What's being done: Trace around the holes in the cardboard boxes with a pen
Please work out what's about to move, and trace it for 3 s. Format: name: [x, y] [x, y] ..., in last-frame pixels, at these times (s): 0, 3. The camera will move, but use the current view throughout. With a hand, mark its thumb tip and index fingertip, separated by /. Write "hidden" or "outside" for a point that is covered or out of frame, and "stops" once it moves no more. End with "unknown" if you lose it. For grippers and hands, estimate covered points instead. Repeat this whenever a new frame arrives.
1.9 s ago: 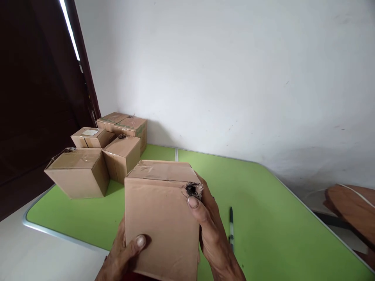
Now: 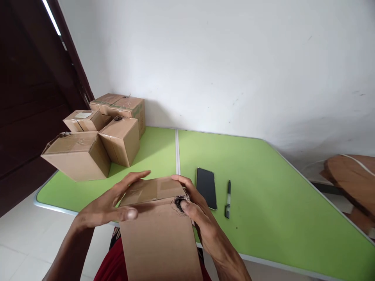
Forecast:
cardboard box with torn corner hole: [159, 233] [151, 217]
left hand: [140, 207]/[148, 174] [129, 202]/[124, 176]

